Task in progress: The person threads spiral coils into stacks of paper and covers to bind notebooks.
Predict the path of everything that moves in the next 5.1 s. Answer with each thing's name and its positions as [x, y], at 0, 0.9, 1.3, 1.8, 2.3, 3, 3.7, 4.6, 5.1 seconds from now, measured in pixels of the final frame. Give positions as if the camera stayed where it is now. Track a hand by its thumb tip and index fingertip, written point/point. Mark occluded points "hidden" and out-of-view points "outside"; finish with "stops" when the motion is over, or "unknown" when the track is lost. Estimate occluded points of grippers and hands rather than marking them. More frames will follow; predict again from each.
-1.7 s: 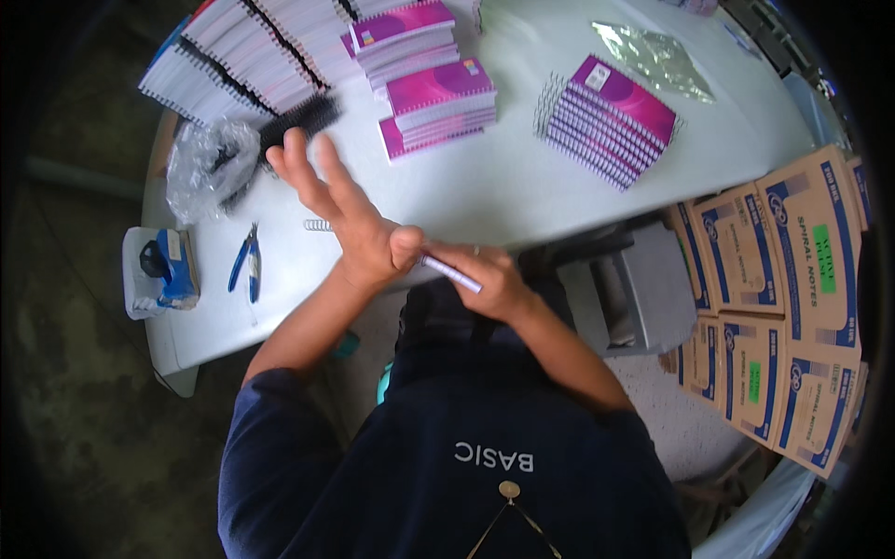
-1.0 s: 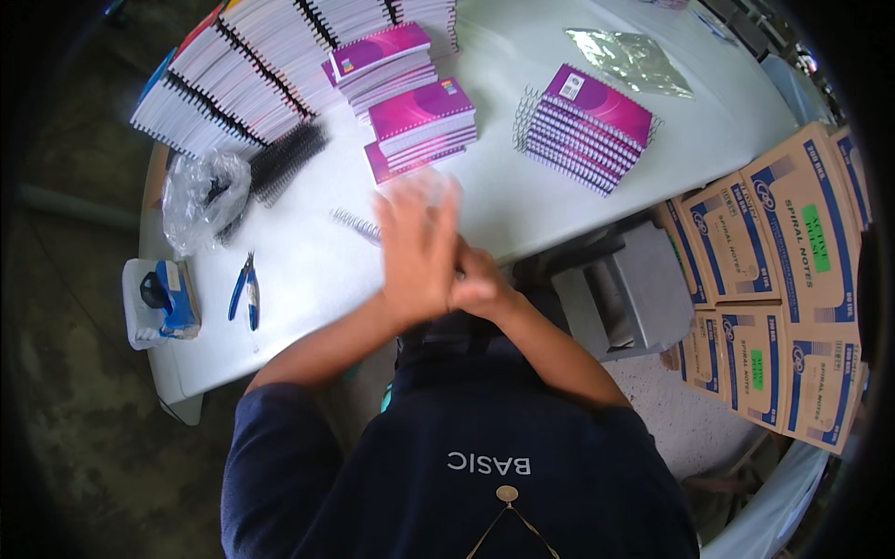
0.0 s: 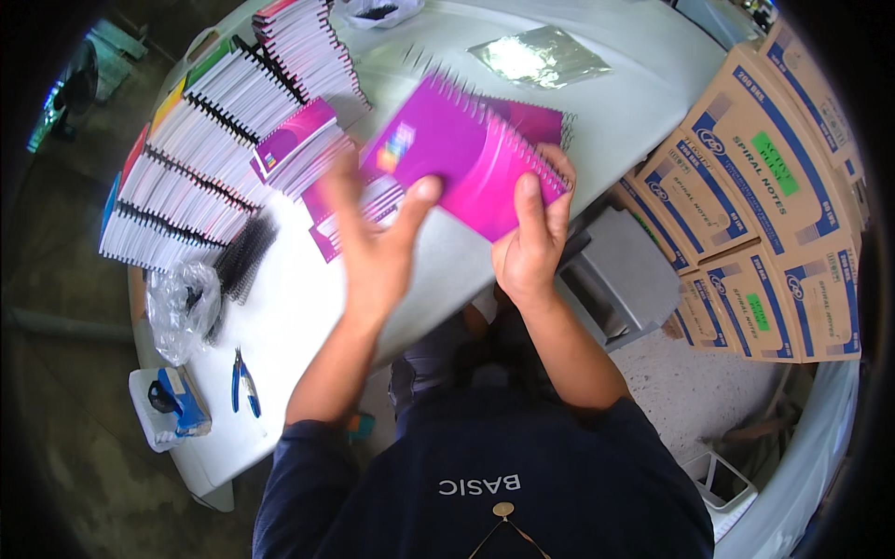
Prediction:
purple notebook: [468, 157] [504, 117] stops
purple notebook: [324, 200] [324, 200] [369, 241] [393, 258] [392, 260] [394, 266] [395, 306] [414, 327] [412, 347]
black spiral coil: [487, 116] [512, 96] stops
black spiral coil: hidden hidden hidden hidden [326, 265] [322, 264] [328, 289] [350, 304] [362, 298]
bunch of black spiral coils: [245, 254] [245, 254] [245, 254] [273, 250] [271, 272] stops
left hand: [447, 183]/[396, 137] [409, 125]/[389, 111] [360, 255]/[363, 237] [277, 241]/[267, 245] [332, 251]/[332, 257] [344, 260]/[335, 246] [408, 367]/[361, 303] [422, 374]/[356, 321] [431, 352]/[344, 287]
right hand: [516, 186]/[525, 146] [561, 162]/[569, 159] [395, 287]/[385, 240] [425, 255]/[410, 238] [420, 256]/[406, 236] [420, 259]/[405, 242] [421, 308]/[398, 291] [425, 333]/[401, 316] [415, 333]/[395, 299]

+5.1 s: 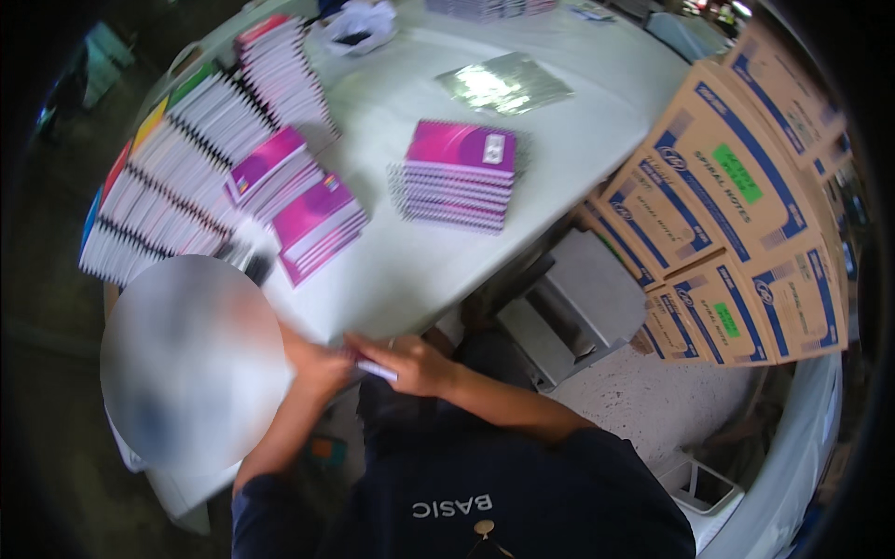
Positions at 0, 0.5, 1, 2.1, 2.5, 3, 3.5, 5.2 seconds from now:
purple notebook: [373, 369] [353, 324] [312, 312] [454, 206] [459, 141] stops
purple notebook: [312, 208] [312, 208] [312, 208] [312, 208] [312, 208] [308, 220] [367, 285] [381, 277]
black spiral coil: [326, 323] [338, 317] [304, 304] [446, 178] [452, 162] stops
bunch of black spiral coils: [255, 263] [255, 263] [255, 263] [255, 263] [255, 263] [255, 263] [244, 285] [229, 306]
left hand: [393, 374]/[308, 312] [427, 380]/[386, 317] [391, 324]/[391, 304] [398, 209]/[386, 183] [425, 157]/[405, 141] [319, 250]/[313, 229] [251, 274]/[239, 274] [310, 266]/[317, 300]
right hand: [377, 356]/[357, 323] [378, 333]/[381, 272] [377, 323]/[378, 261] [493, 206]/[503, 176] [499, 170]/[509, 136] [454, 263]/[468, 218] [382, 286]/[373, 266] [395, 280]/[383, 262]

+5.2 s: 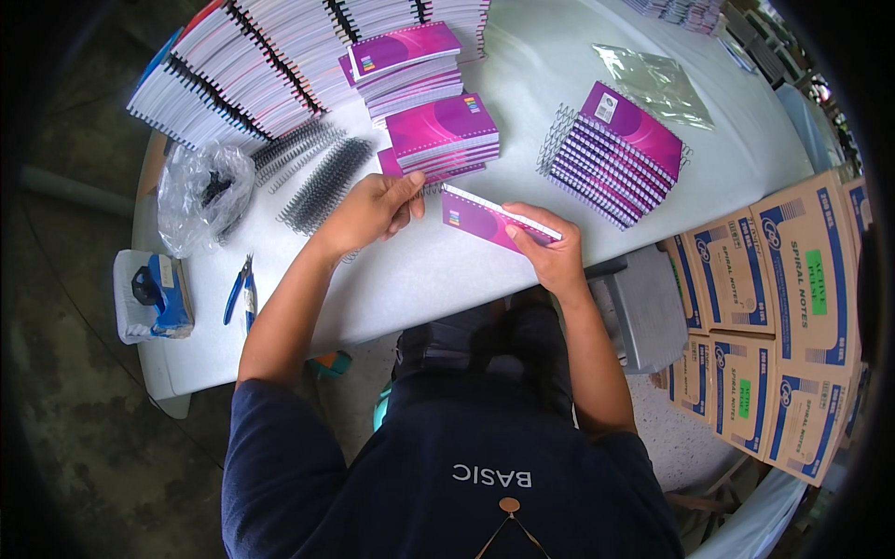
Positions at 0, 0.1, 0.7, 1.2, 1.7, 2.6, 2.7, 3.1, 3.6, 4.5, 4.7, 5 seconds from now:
purple notebook: [495, 221] [494, 224] [485, 249] [460, 287] [480, 307] [515, 280] [506, 285] [508, 288] [481, 326] [388, 331] [390, 335] [376, 316]
black spiral coil: [399, 207] [406, 195] [410, 211] [376, 231] [351, 264] [403, 217] [406, 227] [428, 217] [403, 285] [326, 310] [299, 315] [276, 300]
left hand: [424, 180]/[416, 219] [430, 183]/[423, 197] [426, 232]/[432, 198] [454, 312]/[401, 216] [463, 323]/[409, 248] [487, 301]/[473, 234] [477, 259]/[450, 232] [475, 345]/[462, 252] [486, 333]/[416, 231] [445, 375]/[388, 321] [427, 339]/[341, 290] [376, 283]/[346, 267]
right hand: [510, 230]/[505, 207] [509, 233]/[503, 209] [495, 253]/[486, 230] [475, 281]/[468, 261] [484, 293]/[474, 273] [508, 279]/[507, 259] [495, 276]/[492, 252] [494, 281]/[491, 256] [473, 308]/[462, 287] [401, 316]/[381, 301] [391, 318]/[373, 299] [386, 297]/[377, 283]

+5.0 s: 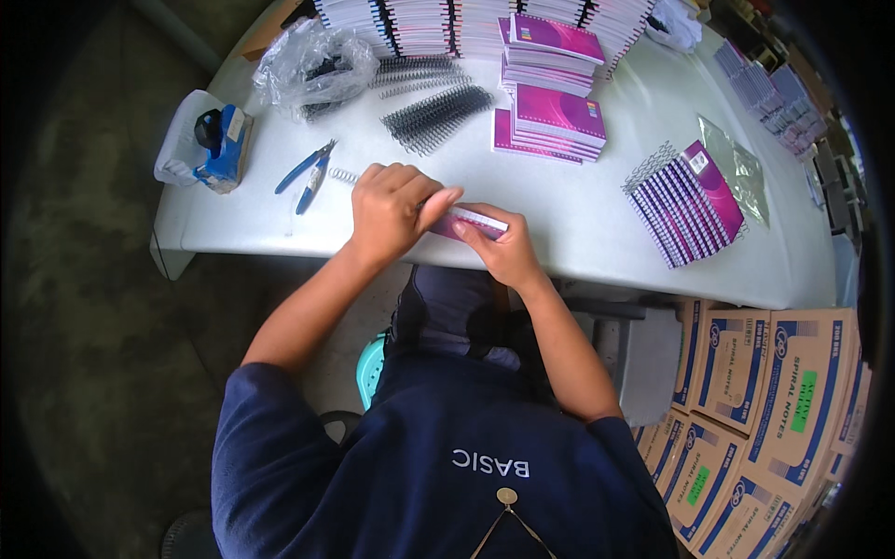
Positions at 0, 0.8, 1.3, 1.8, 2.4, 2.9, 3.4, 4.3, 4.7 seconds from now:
purple notebook: [464, 224] [445, 254] [434, 214] [477, 224] [469, 214] [633, 212] [722, 190] [713, 187] [713, 187]
purple notebook: [559, 112] [559, 112] [559, 112] [559, 112] [559, 112] [559, 112] [559, 112] [556, 177] [529, 197]
black spiral coil: [357, 180] [419, 238] [415, 191] [389, 182] [387, 184] [631, 191] [733, 185] [727, 180] [727, 180]
left hand: [458, 208]/[436, 182] [454, 280]/[421, 179] [465, 318]/[470, 240] [470, 231]/[482, 202] [472, 223]/[478, 203] [596, 192]/[604, 140] [713, 224]/[725, 197] [555, 167]/[557, 153] [451, 103]/[437, 90]
right hand: [457, 226]/[452, 212] [443, 252]/[432, 223] [457, 232]/[453, 202] [454, 231]/[451, 216] [452, 221]/[447, 212] [674, 239]/[678, 212] [742, 236]/[741, 231] [555, 214]/[591, 182] [545, 212]/[547, 185]

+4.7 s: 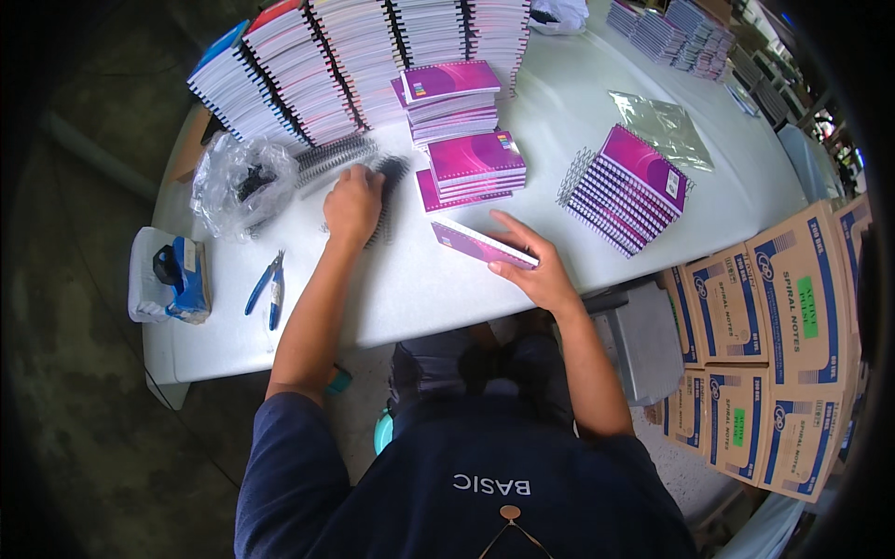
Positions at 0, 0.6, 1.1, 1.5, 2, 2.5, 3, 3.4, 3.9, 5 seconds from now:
purple notebook: [481, 245] [488, 249] [483, 256] [470, 279] [446, 306] [443, 329] [459, 307] [471, 320] [414, 264] [666, 164]
black spiral coil: hidden [404, 230] [411, 235] [400, 247] [365, 263] [400, 312] [427, 282] [418, 269] [406, 251] [658, 159]
left hand: [382, 179]/[365, 170] [428, 227]/[424, 233] [431, 244]/[436, 225] [430, 264]/[435, 219] [440, 372]/[410, 298] [454, 354]/[416, 285] [470, 387]/[476, 305] [492, 351]/[470, 268] [492, 308]/[503, 281] [642, 178]/[640, 160]
right hand: [498, 259]/[492, 232] [503, 255]/[497, 232] [498, 261]/[488, 244] [485, 285]/[476, 262] [459, 315]/[446, 295] [457, 326]/[438, 310] [467, 317]/[455, 293] [453, 313]/[467, 256] [471, 296]/[492, 237] [681, 204]/[676, 192]

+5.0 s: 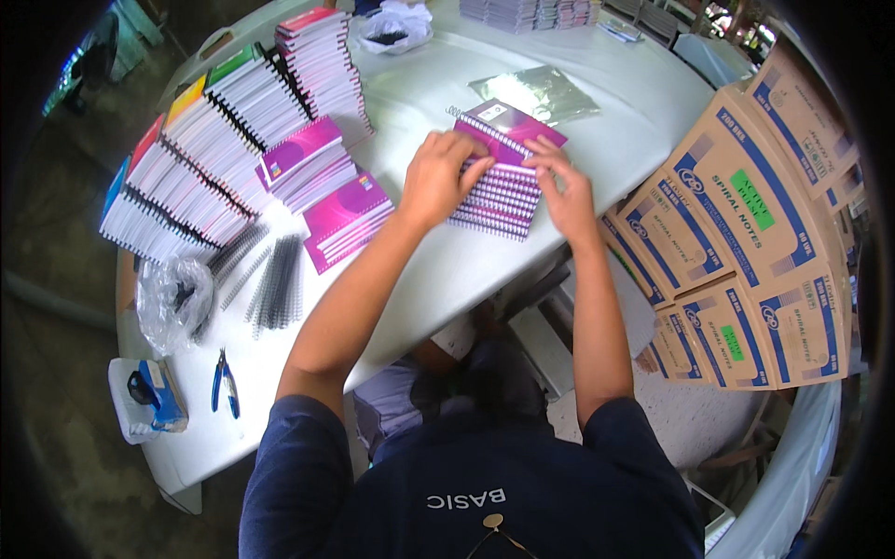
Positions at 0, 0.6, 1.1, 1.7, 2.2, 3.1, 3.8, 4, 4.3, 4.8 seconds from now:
purple notebook: [509, 134] [492, 147] stops
purple notebook: [345, 205] [345, 205] [378, 276] [380, 290] [380, 299] [380, 287] [381, 291] [372, 302] [368, 331] [360, 376]
black spiral coil: [496, 134] [481, 167] stops
black spiral coil: hidden hidden hidden hidden hidden [304, 295] [312, 291] [318, 301] [306, 322] [316, 371]
bunch of black spiral coils: [278, 281] [278, 281] [278, 281] [279, 282] [294, 294] [260, 282] stops
left hand: [485, 162]/[476, 146] [416, 150]/[399, 137] [343, 280]/[347, 267] [278, 255]/[266, 258] [295, 266]/[279, 277] [318, 280]/[323, 304] [322, 301]/[319, 283] [327, 313]/[319, 291] [369, 379]/[323, 326] [380, 400]/[321, 346]
right hand: [541, 165]/[530, 156] [551, 177]/[549, 160] [381, 299]/[380, 267] [391, 289]/[379, 273] [393, 301]/[377, 273] [389, 289]/[377, 271] [387, 297]/[378, 281] [382, 309]/[369, 293] [381, 340]/[363, 322] [377, 369]/[350, 359]

